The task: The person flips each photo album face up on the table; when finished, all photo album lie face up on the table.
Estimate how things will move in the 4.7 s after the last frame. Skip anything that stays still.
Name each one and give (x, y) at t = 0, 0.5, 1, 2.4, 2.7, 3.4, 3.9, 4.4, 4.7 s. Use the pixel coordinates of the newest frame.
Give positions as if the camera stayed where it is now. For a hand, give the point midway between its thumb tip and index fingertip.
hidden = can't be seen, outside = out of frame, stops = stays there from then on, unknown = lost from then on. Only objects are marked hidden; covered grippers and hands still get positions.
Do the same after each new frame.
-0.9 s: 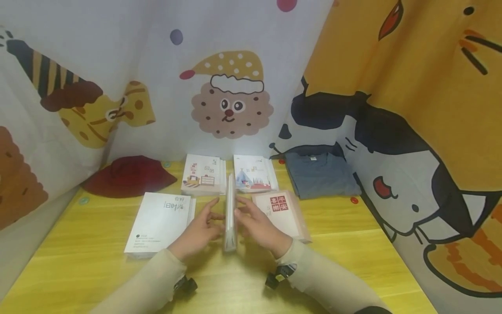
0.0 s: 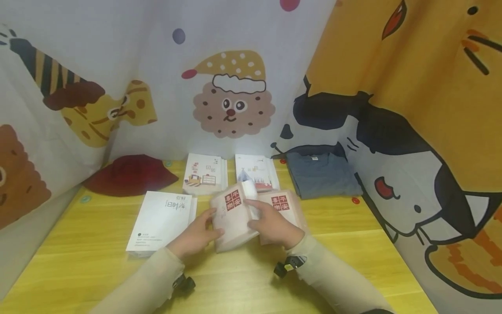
pink photo album with red characters: (235, 216) (229, 219) (224, 219) stops
right hand: (246, 212) (241, 220) (237, 220) (274, 203) (291, 201) (294, 207) (293, 210) stops

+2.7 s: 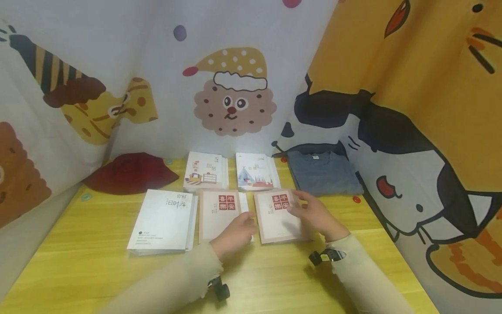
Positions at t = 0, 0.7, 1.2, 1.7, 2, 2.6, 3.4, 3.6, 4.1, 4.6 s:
left hand: (258, 221) (267, 221) (271, 221) (273, 220) (274, 221) (271, 219) (274, 200) (275, 200) (281, 212) (275, 214)
right hand: (292, 200) (295, 206) (294, 208) (296, 212) (295, 212) (290, 212) (283, 206) (288, 199) (289, 201) (300, 212)

